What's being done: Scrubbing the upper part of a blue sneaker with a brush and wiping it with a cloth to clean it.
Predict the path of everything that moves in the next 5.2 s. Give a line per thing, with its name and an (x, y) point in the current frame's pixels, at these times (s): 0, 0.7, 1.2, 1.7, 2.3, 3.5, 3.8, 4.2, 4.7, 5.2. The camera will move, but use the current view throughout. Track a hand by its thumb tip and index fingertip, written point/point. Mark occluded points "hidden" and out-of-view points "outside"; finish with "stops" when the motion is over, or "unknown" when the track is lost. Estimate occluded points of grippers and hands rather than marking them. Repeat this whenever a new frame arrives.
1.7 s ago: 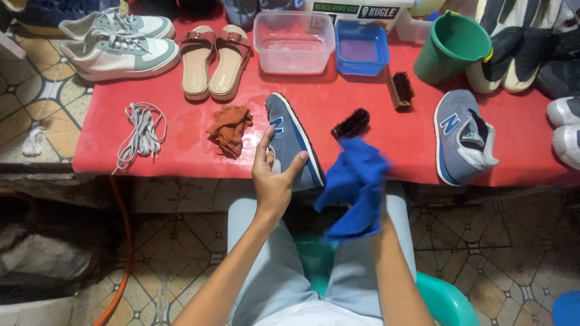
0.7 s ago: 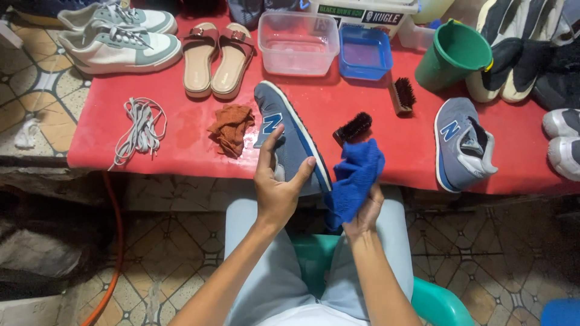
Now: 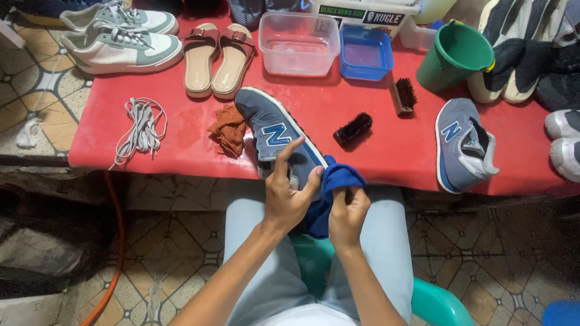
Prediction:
blue sneaker with N logo: (279, 140) (311, 142) (336, 161) (335, 161) (330, 157) (327, 170) (335, 166) (378, 164) (329, 184) (318, 177)
blue cloth: (330, 192) (330, 207) (363, 154) (364, 163) (354, 161) (393, 156) (382, 177) (419, 171) (396, 167) (366, 174)
left hand: (319, 174)/(299, 142) (330, 188)/(334, 169) (347, 208)/(358, 198) (344, 211)/(355, 200) (338, 204)/(347, 193) (340, 205)/(314, 190) (346, 176)/(322, 167) (385, 190)/(359, 174) (340, 151)/(332, 143) (329, 136)/(325, 131)
right hand: (339, 183)/(329, 188) (337, 175)/(325, 168) (369, 125)/(357, 126) (363, 129)/(336, 131) (360, 153)/(348, 162) (418, 154)/(402, 137) (427, 157)/(410, 136) (421, 149)/(399, 143) (420, 148)/(398, 134) (361, 150)/(361, 143)

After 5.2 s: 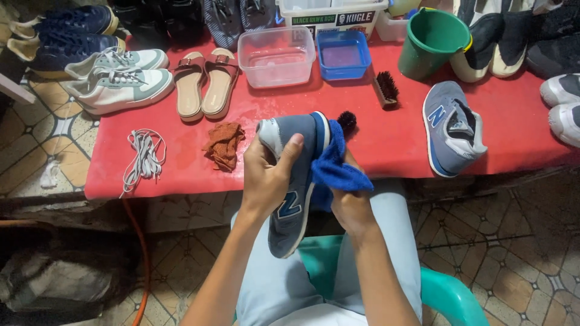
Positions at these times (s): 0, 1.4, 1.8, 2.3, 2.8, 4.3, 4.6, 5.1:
blue sneaker with N logo: (294, 179) (307, 167) (291, 164) (300, 171) (287, 165) (277, 139) (267, 141) (235, 137)
blue cloth: (335, 170) (339, 163) (321, 171) (328, 159) (321, 174) (316, 170) (313, 174) (299, 187)
left hand: (298, 140)/(294, 136) (317, 170)/(295, 176) (295, 150)/(294, 158) (306, 169)/(291, 183) (289, 155)/(285, 171) (300, 168)/(268, 140) (287, 157)/(250, 140) (274, 149)/(223, 143)
right hand: (327, 149)/(326, 142) (332, 158)/(329, 171) (303, 176)/(296, 161) (323, 166)/(319, 179) (313, 182)/(301, 168) (315, 171)/(305, 175) (316, 170)/(310, 181) (304, 183)/(293, 190)

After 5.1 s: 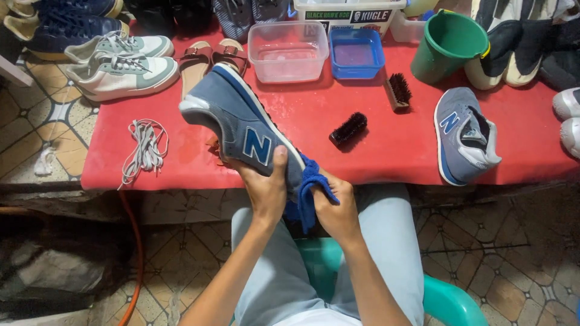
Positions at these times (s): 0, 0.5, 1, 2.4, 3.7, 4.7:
blue sneaker with N logo: (246, 134) (236, 137) (237, 145) (298, 153) (291, 149) (291, 150)
blue cloth: (310, 190) (309, 189) (314, 187) (336, 163) (375, 107) (379, 142)
left hand: (287, 149)/(232, 140) (268, 141)/(219, 145) (274, 151)/(222, 153) (325, 188)/(289, 158) (308, 176)/(280, 150) (312, 173)/(282, 148)
right hand: (316, 187)/(305, 193) (306, 193)/(293, 187) (307, 182)/(306, 179) (318, 147)/(308, 133) (413, 76)/(423, 69) (383, 153)/(379, 136)

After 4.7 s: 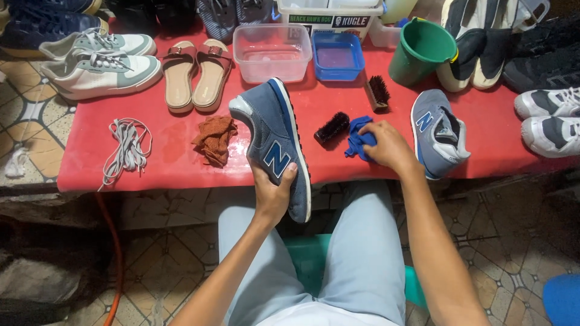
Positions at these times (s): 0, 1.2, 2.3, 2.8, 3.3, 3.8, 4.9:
blue sneaker with N logo: (276, 147) (283, 158) (277, 156) (318, 99) (288, 106) (278, 141) (280, 138)
black shoe brush: (332, 129) (333, 132) (294, 50) (309, 78) (322, 103) (277, 31) (325, 47)
left hand: (297, 167)/(268, 145) (282, 157)/(278, 141) (275, 168)/(271, 151) (296, 143)/(291, 128) (295, 130)/(283, 131) (289, 167)/(274, 161) (290, 165)/(277, 157)
right hand: (364, 149)/(360, 133) (326, 152)/(336, 105) (310, 27)/(310, 40) (324, 99)/(298, 94) (333, 86)/(331, 98) (275, 28)/(292, 11) (322, 48)/(347, 36)

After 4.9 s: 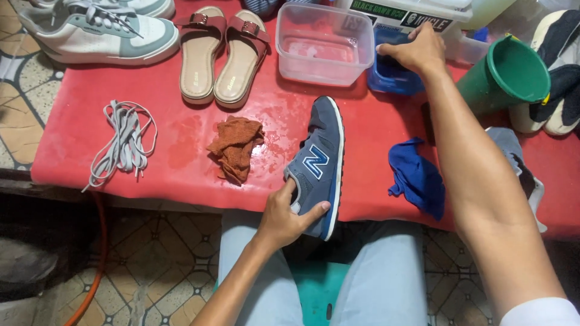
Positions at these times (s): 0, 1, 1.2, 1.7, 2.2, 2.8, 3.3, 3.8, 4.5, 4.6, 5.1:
black shoe brush: (391, 54) (397, 47) (413, 30) (405, 37) (405, 43) (412, 33) (417, 34) (414, 37) (325, 45) stops
right hand: (380, 49)/(413, 40) (382, 54)/(416, 35) (395, 31)/(433, 17) (391, 37)/(428, 21) (388, 43)/(425, 26) (395, 34)/(434, 15) (399, 33)/(434, 21) (399, 34)/(425, 29) (311, 43)/(344, 24) (311, 49)/(341, 25) (312, 55)/(338, 30)

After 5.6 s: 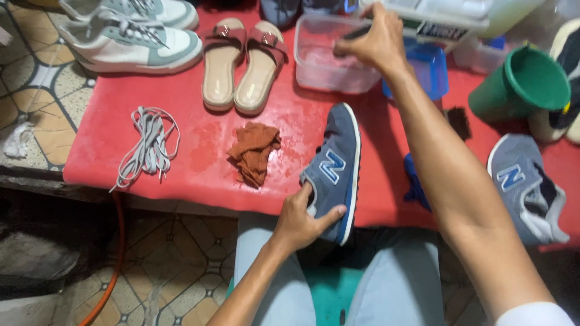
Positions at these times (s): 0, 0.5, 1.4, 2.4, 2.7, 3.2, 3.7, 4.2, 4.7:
blue sneaker with N logo: (333, 172) (333, 173) (347, 173) (346, 170) (346, 172) (345, 172) (345, 172) (350, 172) (356, 172)
black shoe brush: (353, 39) (356, 41) (396, 134) (384, 181) (383, 165) (374, 172) (371, 180) (376, 197) (382, 207)
left hand: (342, 209)/(326, 188) (343, 210)/(326, 194) (348, 191)/(340, 172) (340, 194)/(332, 191) (339, 195)/(332, 195) (337, 194)/(325, 199) (337, 195)/(327, 200) (343, 195)/(328, 199) (351, 194)/(340, 194)
right hand: (338, 46)/(363, 18) (340, 50)/(362, 32) (382, 150)/(407, 113) (379, 218)/(375, 183) (374, 200)/(371, 171) (368, 209)/(360, 184) (371, 219)/(358, 190) (368, 231)/(361, 202) (367, 238)/(366, 212)

